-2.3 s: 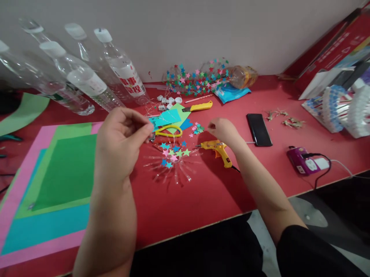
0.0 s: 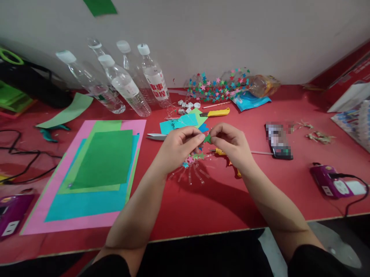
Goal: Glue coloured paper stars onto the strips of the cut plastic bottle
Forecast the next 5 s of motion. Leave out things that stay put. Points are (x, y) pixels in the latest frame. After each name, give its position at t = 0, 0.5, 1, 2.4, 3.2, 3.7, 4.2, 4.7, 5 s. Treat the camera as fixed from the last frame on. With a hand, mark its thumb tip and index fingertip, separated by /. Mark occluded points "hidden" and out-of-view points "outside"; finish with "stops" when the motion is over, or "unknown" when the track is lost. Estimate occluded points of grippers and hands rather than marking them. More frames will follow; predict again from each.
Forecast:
dark green paper star: (208, 138) (194, 131) (187, 124) (201, 133) (202, 133) (200, 127) (203, 156) (205, 172) (204, 174)
yellow hot glue gun: (223, 153) (232, 154) (238, 143) (236, 150) (236, 150) (248, 136) (234, 150) (230, 151) (230, 151)
left hand: (206, 136)/(204, 145) (192, 133)/(190, 137) (185, 127)/(183, 129) (199, 137)/(198, 140) (199, 137)/(199, 140) (197, 131)/(197, 133) (201, 159)/(197, 163) (204, 173)/(201, 177) (203, 174)/(200, 179)
right hand: (212, 139)/(213, 140) (232, 154)/(241, 158) (241, 147)/(243, 147) (227, 155)/(218, 151) (225, 155)/(220, 151) (237, 147)/(231, 141) (231, 156)/(237, 164) (219, 176)/(214, 175) (212, 177)/(206, 177)

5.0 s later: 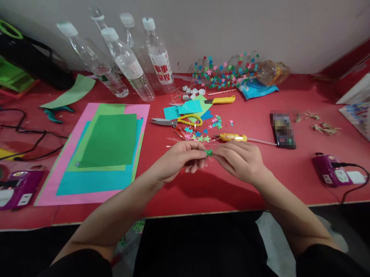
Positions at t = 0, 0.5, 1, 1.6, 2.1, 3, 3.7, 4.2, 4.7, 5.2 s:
dark green paper star: (209, 153) (205, 150) (203, 148) (202, 147) (201, 146) hidden hidden hidden hidden hidden
left hand: (208, 153)/(205, 158) (199, 165)/(199, 148) (202, 166)/(202, 148) (200, 168)/(203, 151) (200, 167)/(201, 150) (199, 166)/(201, 151) (196, 165)/(197, 146) (189, 156)/(189, 141) (193, 153)/(194, 144) (187, 146)/(188, 134)
right hand: (218, 156)/(211, 156) (216, 153)/(213, 154) (209, 152)/(209, 154) (208, 152)/(207, 153) (208, 151)/(205, 150) (204, 152)/(203, 151) stops

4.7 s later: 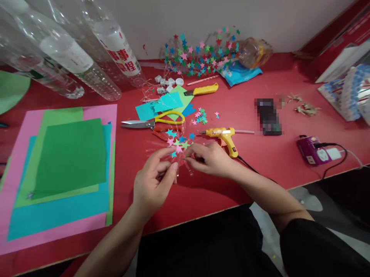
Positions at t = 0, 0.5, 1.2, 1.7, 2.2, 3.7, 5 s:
dark green paper star: hidden hidden (184, 159) (183, 157) (189, 161) (189, 161) (188, 152)
cut plastic bottle with star-tipped strips: (177, 148) (177, 151) (179, 150) (180, 151) (177, 156) (180, 147) (175, 148)
left hand: (175, 163)/(175, 150) (166, 156)/(164, 142) (185, 156)/(186, 157) (182, 156)/(181, 153) (157, 146)/(161, 143) (171, 153)/(169, 147) (183, 156)/(178, 147)
right hand: (187, 159)/(187, 159) (190, 158)/(189, 158) (195, 158)/(189, 156) (194, 154)/(197, 154) (200, 150)/(200, 152) (206, 141)/(209, 140) (202, 148)/(203, 144)

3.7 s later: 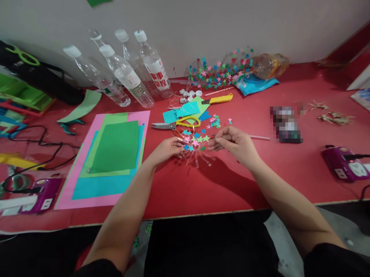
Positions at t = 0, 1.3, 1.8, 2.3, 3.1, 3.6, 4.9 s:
dark green paper star: (203, 148) (198, 141) (203, 139) (206, 144) stops
left hand: (186, 150)/(185, 145) (196, 152)/(192, 146) unknown
right hand: (215, 138)/(218, 138) (212, 144)/(212, 141) (208, 148)/(205, 139) (208, 150)/(203, 142) (206, 154)/(201, 146) (208, 150)/(203, 145) (207, 149)/(206, 149)

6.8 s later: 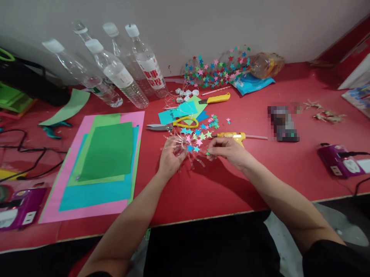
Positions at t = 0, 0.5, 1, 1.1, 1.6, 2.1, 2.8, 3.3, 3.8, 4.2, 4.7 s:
dark green paper star: (208, 153) (207, 150) (201, 143) (201, 144) (202, 149) (205, 156) (205, 151) stops
left hand: (189, 149)/(186, 144) (194, 153)/(186, 145) (196, 152)/(191, 146) (197, 153)/(192, 146) (196, 152)/(190, 146) (195, 153)/(188, 145) (197, 154)/(189, 145) (196, 154)/(189, 144) (196, 153)/(190, 147) (197, 153)/(191, 148) (199, 154)/(192, 147)
right hand: (207, 151)/(210, 151) (208, 151)/(207, 150) (213, 150)/(205, 144) (210, 151)/(202, 144) (204, 156)/(199, 147) (206, 154)/(208, 154) (207, 151)/(204, 151) (203, 156)/(201, 151) stops

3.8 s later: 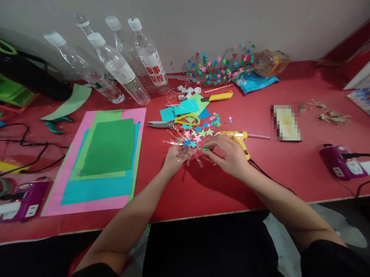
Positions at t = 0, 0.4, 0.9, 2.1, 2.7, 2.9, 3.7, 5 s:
dark green paper star: (205, 149) (203, 150) (205, 150) (208, 152) (207, 148) (204, 147) hidden (206, 138)
right hand: (205, 151)/(203, 149) (207, 152)/(203, 150) (207, 154)/(202, 151) (206, 154)/(210, 154) (207, 151)/(206, 149) (208, 151)/(206, 147) (210, 143)/(209, 134) (214, 138)/(205, 135)

